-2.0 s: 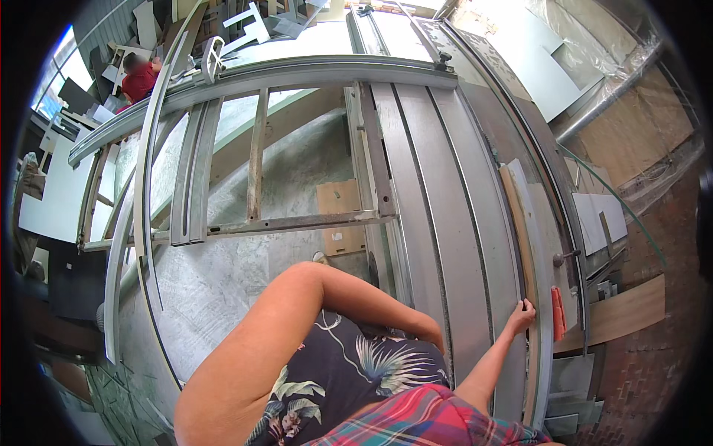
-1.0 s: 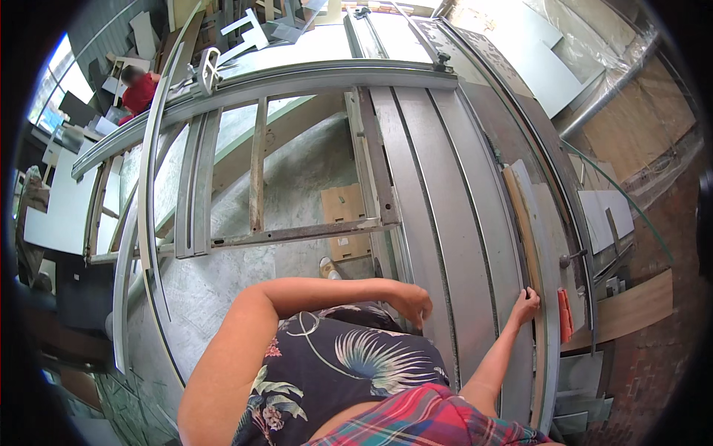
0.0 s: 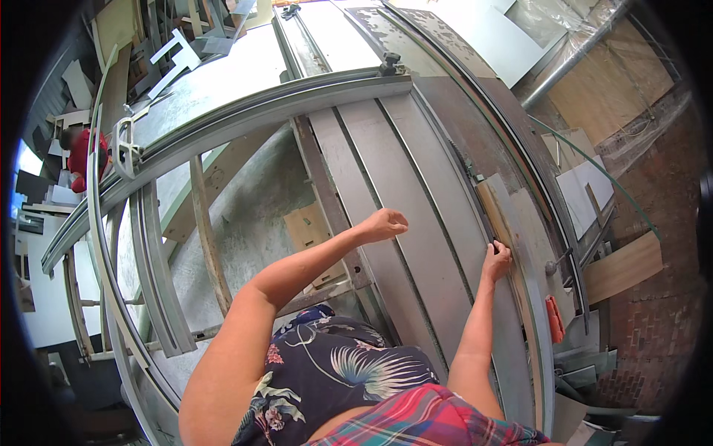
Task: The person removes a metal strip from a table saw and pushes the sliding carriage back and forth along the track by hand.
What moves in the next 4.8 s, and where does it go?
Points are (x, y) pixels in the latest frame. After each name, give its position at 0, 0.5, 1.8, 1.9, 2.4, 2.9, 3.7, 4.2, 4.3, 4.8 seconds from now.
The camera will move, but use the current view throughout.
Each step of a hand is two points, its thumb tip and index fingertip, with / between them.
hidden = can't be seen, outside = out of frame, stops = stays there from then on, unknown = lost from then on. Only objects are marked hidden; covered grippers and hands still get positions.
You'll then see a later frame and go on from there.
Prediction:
long thin gray strip: (443, 132) (443, 135) (438, 123) (437, 121) (428, 111) (423, 103) (419, 100) (419, 98) (419, 98) (414, 94)
metal sliding saw carriage with frame: (397, 229) (397, 229) (393, 218) (392, 216) (388, 215) (388, 215) (385, 212) (381, 208) stops
left hand: (405, 230)/(406, 227) (307, 277)/(304, 262) (312, 276)/(307, 277) (312, 274)/(307, 275) (310, 270)/(306, 272) (309, 269)/(305, 271) (305, 263)/(301, 264) (301, 258)/(297, 259) (301, 258)/(297, 259) (304, 262)/(300, 264)
right hand: (492, 246)/(496, 243) (491, 249)/(496, 245) (488, 227)/(493, 224) (486, 221)/(491, 219) (479, 206)/(484, 205) (471, 190)/(477, 188) (465, 180)/(469, 177) (457, 176)/(462, 175) (456, 174)/(460, 174) (458, 165)/(456, 167)

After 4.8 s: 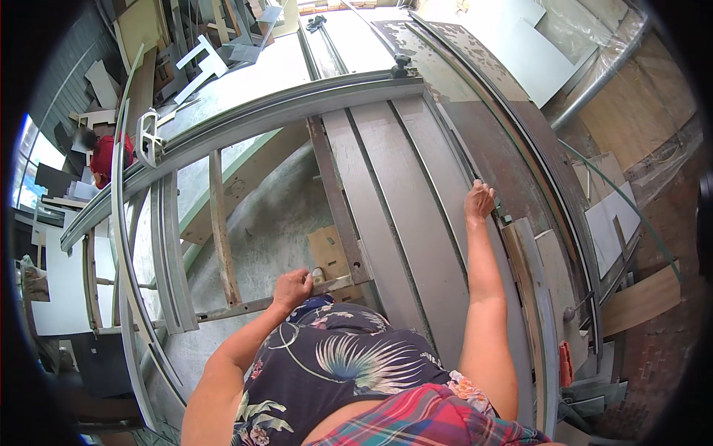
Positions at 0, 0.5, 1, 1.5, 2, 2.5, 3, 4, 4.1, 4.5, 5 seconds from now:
long thin gray strip: (436, 108) (435, 106) (437, 111) (444, 103) (451, 82) (420, 47) (371, 40) (343, 160) (344, 166) (320, 199) (271, 305)
metal sliding saw carriage with frame: (398, 226) (399, 225) (398, 225) (398, 225) (403, 228) (405, 226) (404, 224) (419, 267) stops
left hand: (310, 277)/(306, 278) (310, 279)/(307, 280) (309, 279)/(307, 280) (309, 279)/(306, 280) (312, 280)/(308, 280) (314, 280)/(309, 280) (314, 279)/(309, 280) (332, 263)/(333, 261) (337, 262)/(340, 262) (323, 298)/(322, 297) (270, 415)/(269, 410)
right hand: (478, 186)/(477, 188) (469, 187)/(478, 182) (471, 176)/(481, 175) (487, 154)/(497, 152) (502, 98)/(511, 92) (485, 44)/(491, 36) (408, 24)/(425, 10) (351, 293)/(367, 265) (344, 303)/(361, 274) (323, 349)/(328, 326) (286, 348)/(287, 339)

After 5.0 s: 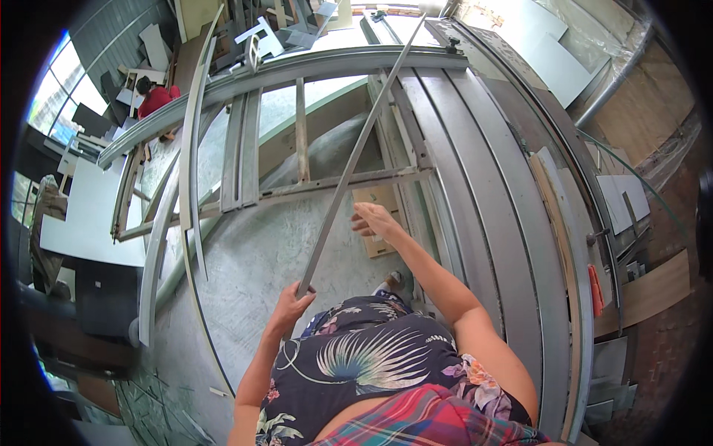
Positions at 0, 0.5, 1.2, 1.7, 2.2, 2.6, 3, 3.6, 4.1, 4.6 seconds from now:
long thin gray strip: (354, 159) (334, 198) (247, 214) (235, 220) (217, 223) (213, 220) (213, 221) (209, 117) stops
left hand: (312, 296)/(310, 293) (285, 366)/(281, 360) (286, 378)/(279, 376) (283, 378)/(276, 376) (254, 365)/(249, 362) (237, 336)/(233, 335) (232, 319)/(229, 318) (190, 289)/(177, 285) outside outside
right hand: (355, 206)/(352, 211) (306, 223)/(310, 229) (221, 259)/(229, 258) (220, 266)/(227, 266) (249, 275)/(254, 274) (312, 268)/(315, 269) (334, 272)/(337, 273) (350, 271)/(352, 273) (365, 275)/(365, 275) (372, 278)/(371, 275)

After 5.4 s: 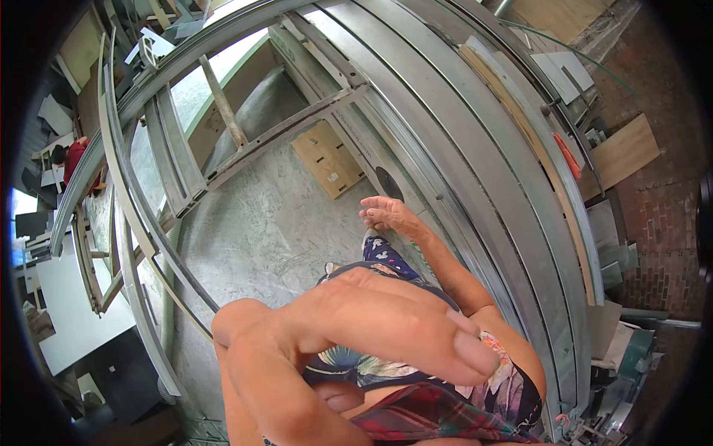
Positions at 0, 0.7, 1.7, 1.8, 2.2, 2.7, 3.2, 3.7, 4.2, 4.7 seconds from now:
long brown strip with green edge: outside outside outside outside outside (458, 18) (448, 4) (445, 55) (464, 109) (465, 109)
left hand: (367, 411)/(384, 430) (559, 109)/(556, 147) (418, 114)/(414, 115) (418, 115)/(415, 115) (417, 117)/(415, 115) (417, 120)/(416, 118) (424, 113)/(421, 113) (424, 113)/(421, 112) (327, 130)/(328, 126) (295, 122)/(281, 119)
right hand: (369, 212)/(364, 205) (429, 147)/(419, 142) (534, 78)/(530, 80) (533, 76)/(530, 78) (525, 79)/(529, 78) (521, 79)/(522, 75) (502, 61)/(508, 60) (510, 163)/(514, 161) (526, 260)/(534, 254) (522, 252)/(535, 253)

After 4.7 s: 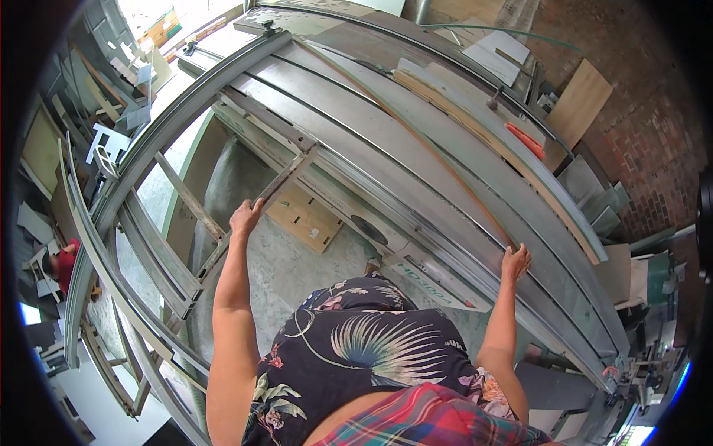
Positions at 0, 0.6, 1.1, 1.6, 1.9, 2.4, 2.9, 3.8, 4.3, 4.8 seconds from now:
long brown strip with green edge: (416, 134) (429, 137) (450, 137) (452, 135) (459, 137) (469, 139) (478, 148) (483, 160) (485, 166) (488, 164)
metal sliding saw carriage with frame: (351, 128) (351, 128) (352, 130) (354, 132) (356, 134) (363, 140) (367, 142) (377, 145) (384, 147) (386, 151)
left hand: (262, 200)/(248, 199) (267, 201)/(250, 207) (267, 201)/(248, 210) (270, 205)/(250, 212) (273, 208)/(253, 217) (279, 215)/(257, 220) (282, 221)/(260, 228) (289, 228)/(267, 235) (296, 233)/(272, 240) (294, 235)/(270, 242)
right hand: (510, 250)/(522, 245) (516, 247)/(524, 246) (538, 246)/(543, 244) (544, 244)/(550, 241) (538, 239)/(547, 235) (521, 223)/(530, 217) (518, 223)/(525, 216) (526, 235)/(532, 229) (529, 242)/(537, 234) (535, 242)/(537, 236)

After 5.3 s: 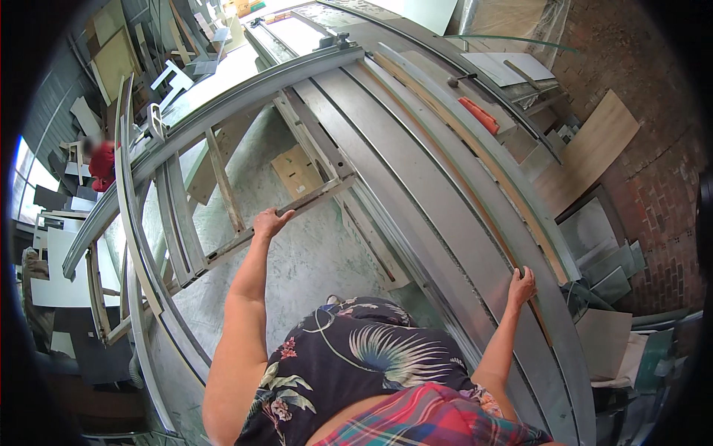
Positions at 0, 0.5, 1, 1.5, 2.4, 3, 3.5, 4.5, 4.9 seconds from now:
long brown strip with green edge: (461, 168) (463, 175) (457, 175) (460, 174) (459, 168) (462, 164) (463, 158) (467, 164) (478, 166)
right hand: (516, 271)/(524, 268) (518, 273)/(524, 272) (518, 272)/(524, 272) (517, 265)/(523, 263) (515, 264)/(521, 262) (514, 254)/(519, 250) (510, 231)/(516, 228) (505, 222)/(512, 217) (522, 245)/(531, 238)

